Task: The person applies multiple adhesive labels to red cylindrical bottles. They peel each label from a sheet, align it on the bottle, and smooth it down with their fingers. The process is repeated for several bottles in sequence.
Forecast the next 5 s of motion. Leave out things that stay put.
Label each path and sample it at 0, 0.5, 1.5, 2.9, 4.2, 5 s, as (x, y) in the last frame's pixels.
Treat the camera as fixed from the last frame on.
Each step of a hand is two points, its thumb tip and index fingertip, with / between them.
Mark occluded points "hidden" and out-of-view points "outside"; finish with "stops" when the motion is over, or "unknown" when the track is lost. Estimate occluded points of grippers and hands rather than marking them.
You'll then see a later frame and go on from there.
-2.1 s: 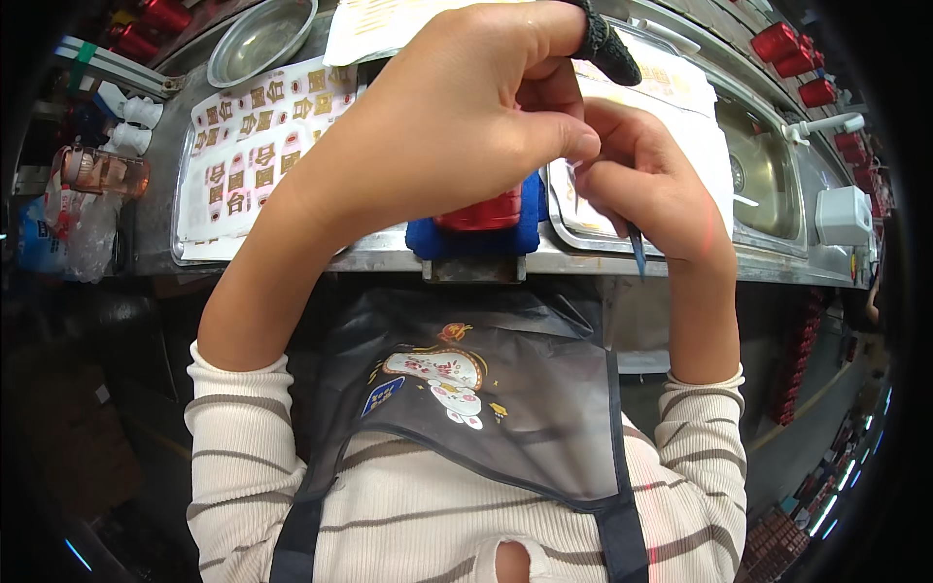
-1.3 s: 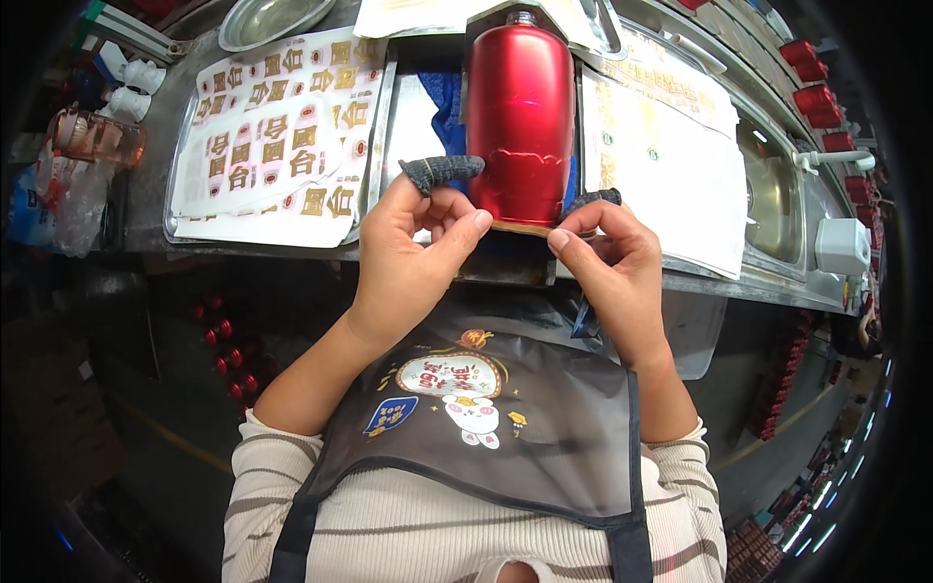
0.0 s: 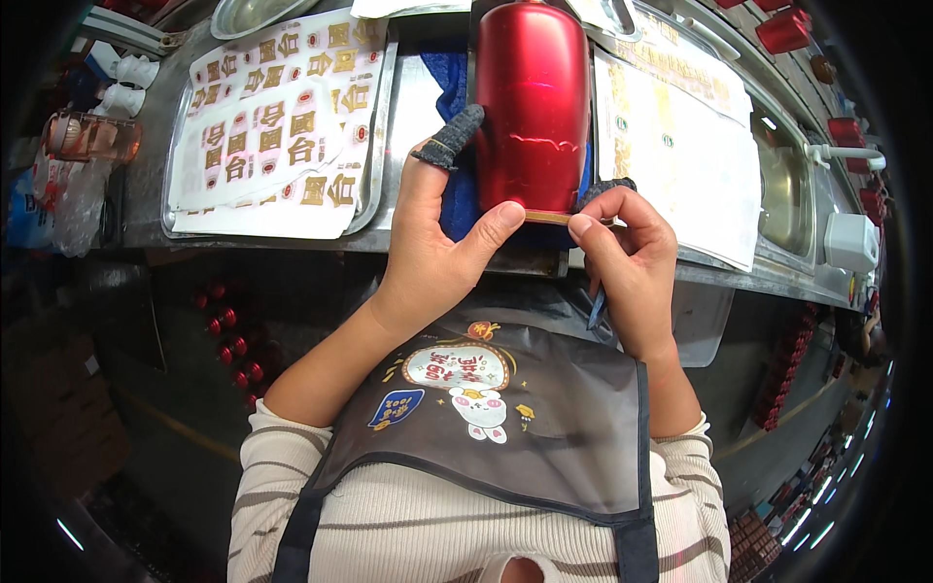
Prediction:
thin gold strip decal: (547, 217) (547, 215) (531, 209) (525, 211) (527, 215) (532, 209)
blue squeegee card: (596, 308) (594, 304) (587, 293) (606, 295) (616, 321) (598, 296)
left hand: (517, 207)/(476, 122) (515, 250)/(496, 199) (516, 243)/(522, 226) (497, 230)/(495, 160) (470, 252)/(465, 212) (517, 217)/(528, 173)
right hand: (571, 220)/(579, 230) (566, 217)/(578, 226) (570, 217)/(571, 218) (576, 221)/(575, 225) (589, 232)/(589, 237) (570, 217)/(568, 219)

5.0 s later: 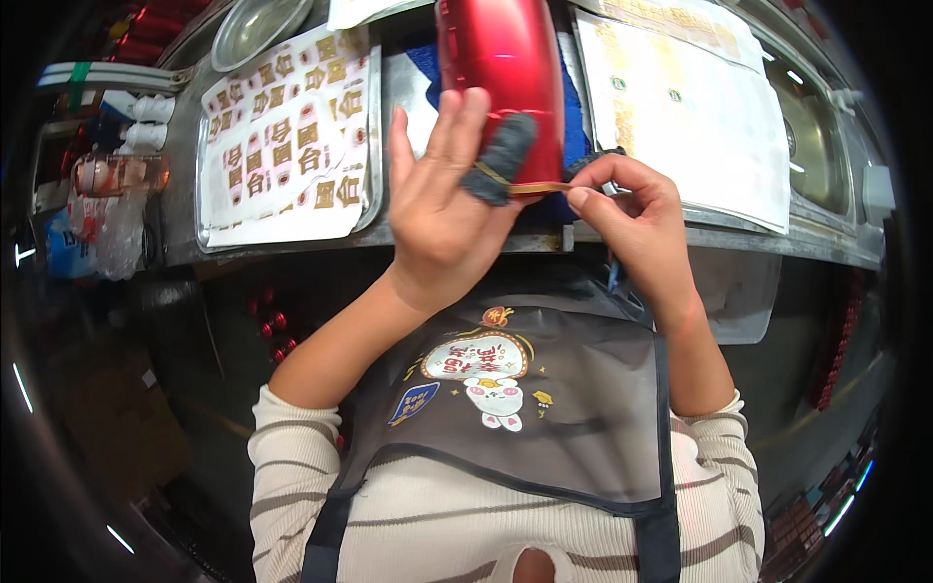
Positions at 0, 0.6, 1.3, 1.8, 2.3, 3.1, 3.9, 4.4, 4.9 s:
thin gold strip decal: (534, 187) (540, 188) (524, 189) (515, 190) (517, 193) (521, 191) (530, 192) (481, 196) (489, 187)
blue squeegee card: (614, 273) (621, 268) (611, 274) (616, 269) (592, 284) (564, 275) (552, 276) (544, 277) hidden
left hand: (521, 196)/(522, 149) (491, 223)/(492, 188) (499, 221)/(477, 162) (505, 215)/(529, 187) (485, 235)/(462, 178) (488, 226)/(493, 195) (479, 235)/(469, 197) (489, 227)/(503, 193) (470, 210)/(456, 140)
right hand: (575, 190)/(574, 193) (586, 184)/(587, 191) (577, 187)/(577, 192) (582, 185)/(584, 193) (574, 181)/(574, 180) (537, 179)/(573, 162) (505, 194)/(555, 139) (545, 189)/(555, 150) (541, 239)/(522, 220)

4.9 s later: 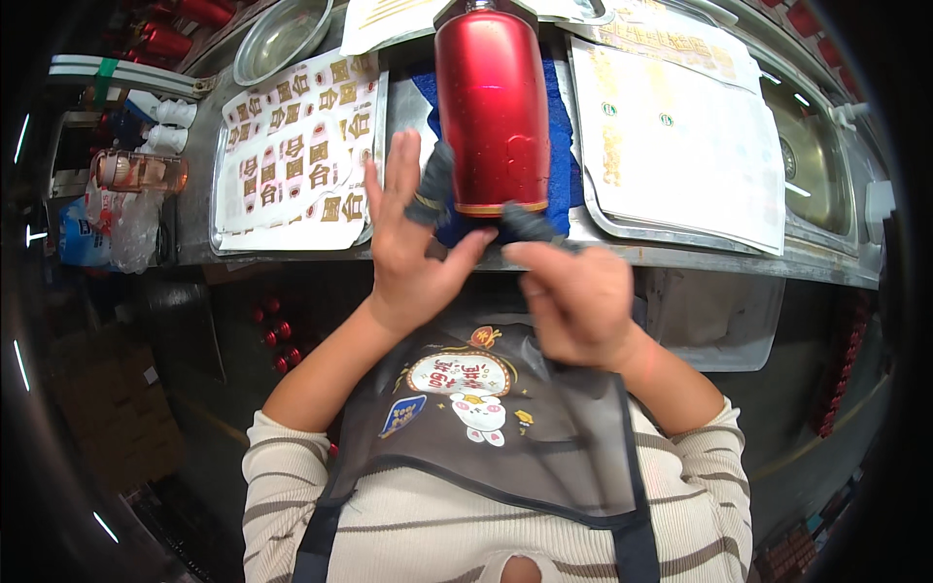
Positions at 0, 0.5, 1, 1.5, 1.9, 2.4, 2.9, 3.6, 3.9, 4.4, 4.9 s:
red bottle: (493, 105) (508, 99) (514, 106) (506, 120) (528, 124) (541, 119) (536, 102) (545, 98) (551, 99) stops
thin gold strip decal: (493, 210) (509, 217) (519, 216) (514, 238) (528, 249) (540, 240) (554, 229) (542, 241) (546, 249) (548, 249) (560, 245)
blue squeegee card: hidden hidden hidden (691, 53) (760, 73) (788, 130) (664, 62) (659, 221) (670, 234) (669, 237) (702, 152)
gold square-seal text decal: hidden hidden hidden hidden (715, 20) (644, 69) (532, 68) (553, 90) stops
left hand: (474, 232)/(462, 162) (505, 209)/(497, 131) (510, 225)/(448, 125) (529, 232)/(445, 112) (544, 241)/(452, 112) (547, 235)/(479, 107) (523, 224)/(462, 83) (535, 119)/(482, 45) (543, 114)/(485, 44) (542, 112)/(490, 45) (559, 134)/(502, 51)
right hand: (542, 263)/(523, 242) (548, 272)/(526, 246) (526, 292)/(518, 270) (668, 20)/(688, 24) (725, 12)/(737, 17) (690, 63)/(695, 40) (543, 35)/outside (572, 108)/(620, 65) (578, 124)/(628, 68) (576, 126)/(627, 63) (695, 66)/(670, 79)

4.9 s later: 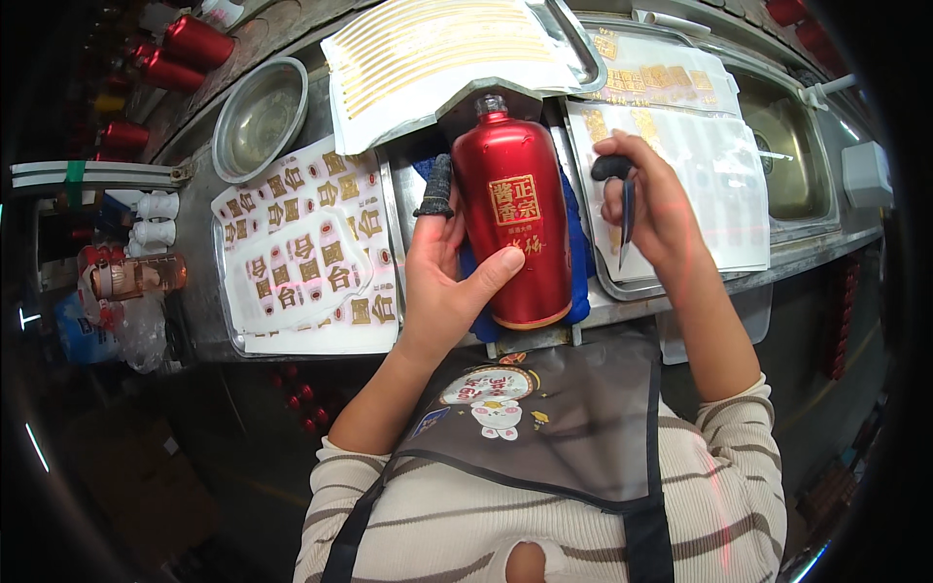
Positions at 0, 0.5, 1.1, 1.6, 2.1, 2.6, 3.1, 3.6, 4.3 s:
red bottle: (513, 216) (516, 220) (515, 216) (518, 217) (522, 196) (545, 200) (552, 201) (521, 206) (507, 227)
thin gold strip decal: (534, 322) (533, 324) (512, 326) (533, 320) (547, 303) (556, 292) (565, 292) (535, 304) (520, 315)
blue squeegee card: (627, 208) (516, 184) (533, 303) (562, 298) (597, 276) (625, 233) (623, 239) (590, 268) hidden
pink and gold 國台 decal: (259, 275) (259, 275) (259, 275) (259, 275) (259, 275) (259, 275) (243, 282) (284, 287) (505, 215)
left hand: (523, 255)/(468, 170) (506, 261)/(463, 170) (457, 247)/(461, 165) (556, 295)/(471, 214) (564, 300)/(552, 229) (263, 299)/(234, 308) (227, 285)/(228, 294) (294, 294)/(290, 283) (483, 164)/(475, 151)
right hand: (620, 137)/(599, 148) (554, 229)/(547, 226) (549, 297)/(533, 296) (578, 288)/(570, 283) (593, 241)/(582, 192) (625, 207)/(612, 171) (616, 207)/(605, 179) (560, 300)/(571, 199) (532, 243)/(555, 165)

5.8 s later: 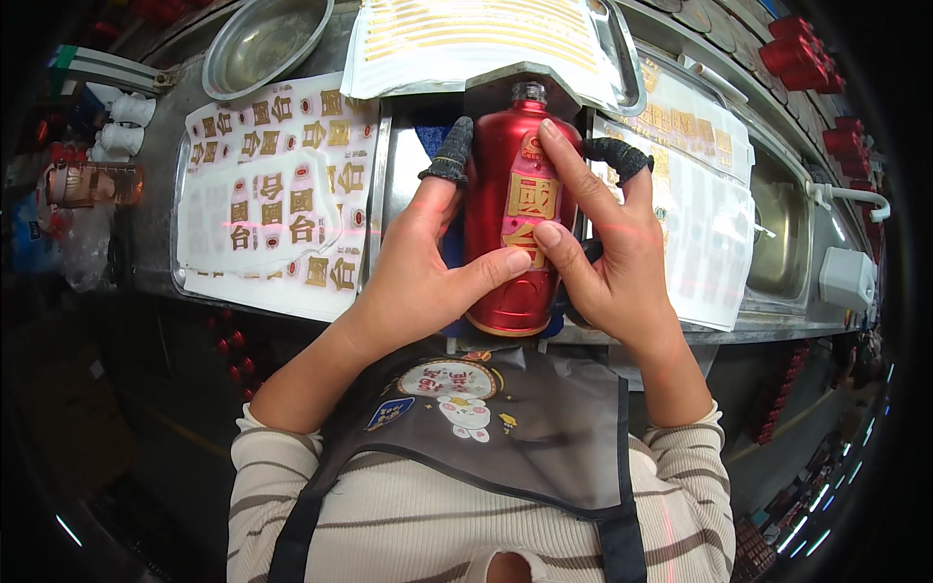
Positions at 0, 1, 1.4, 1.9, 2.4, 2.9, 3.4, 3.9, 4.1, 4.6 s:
blue squeegee card: (580, 299) (582, 296) (599, 241) (589, 260) (585, 241) (596, 231) (573, 251) (573, 259) (577, 256) (580, 253)
left hand: (535, 253)/(495, 192) (530, 245)/(496, 152) (529, 183)/(504, 138) (529, 207)/(498, 151) (541, 223)/(499, 160) (537, 216)/(497, 150) (529, 153)/(510, 131) (533, 145)/(523, 125) (533, 140)/(522, 118) (557, 136)/(523, 115)
right hand: (542, 229)/(549, 140) (554, 225)/(573, 128) (569, 151)/(564, 122) (555, 178)/(558, 140) (554, 148)/(563, 144) (567, 134)/(567, 117) (554, 151)/(564, 119) (551, 163)/(564, 131) (551, 161)/(565, 129) (569, 147)/(566, 122)

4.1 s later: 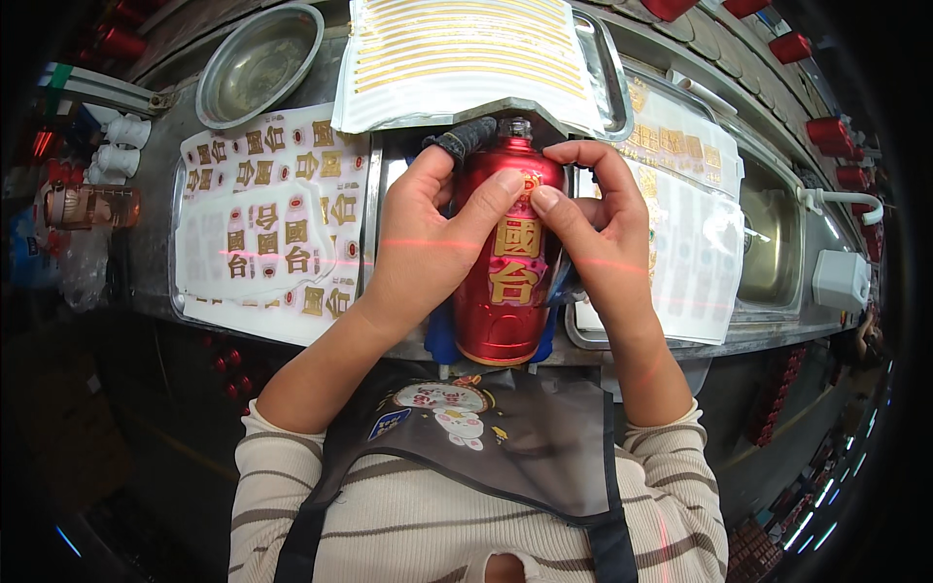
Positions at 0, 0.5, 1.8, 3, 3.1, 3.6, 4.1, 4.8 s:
thin gold strip decal: (497, 360) (498, 361) (499, 356) (496, 356) (498, 356) (497, 356) (502, 357) (476, 350)
blue squeegee card: (561, 283) (565, 279) (551, 348) (550, 317) (549, 311) (554, 297) (549, 262) (503, 311)
pink and gold 國台 decal: (518, 245) (521, 243) (519, 230) (519, 234) (519, 233) (520, 234) (524, 225) (524, 226)
left hand: (517, 173)/(507, 148) (540, 168)/(508, 144) (516, 274)/(480, 209) (507, 226)/(478, 181) (508, 211)/(480, 166) (535, 198)/(499, 158) (518, 292)/(478, 217) (445, 275)/(439, 227)
right hand: (534, 191)/(549, 157) (552, 176)/(550, 150) (536, 255)/(569, 188) (535, 217)/(568, 184) (533, 209)/(563, 182) (548, 182)/(556, 174) (539, 258)/(557, 233) (506, 346)/(509, 344)

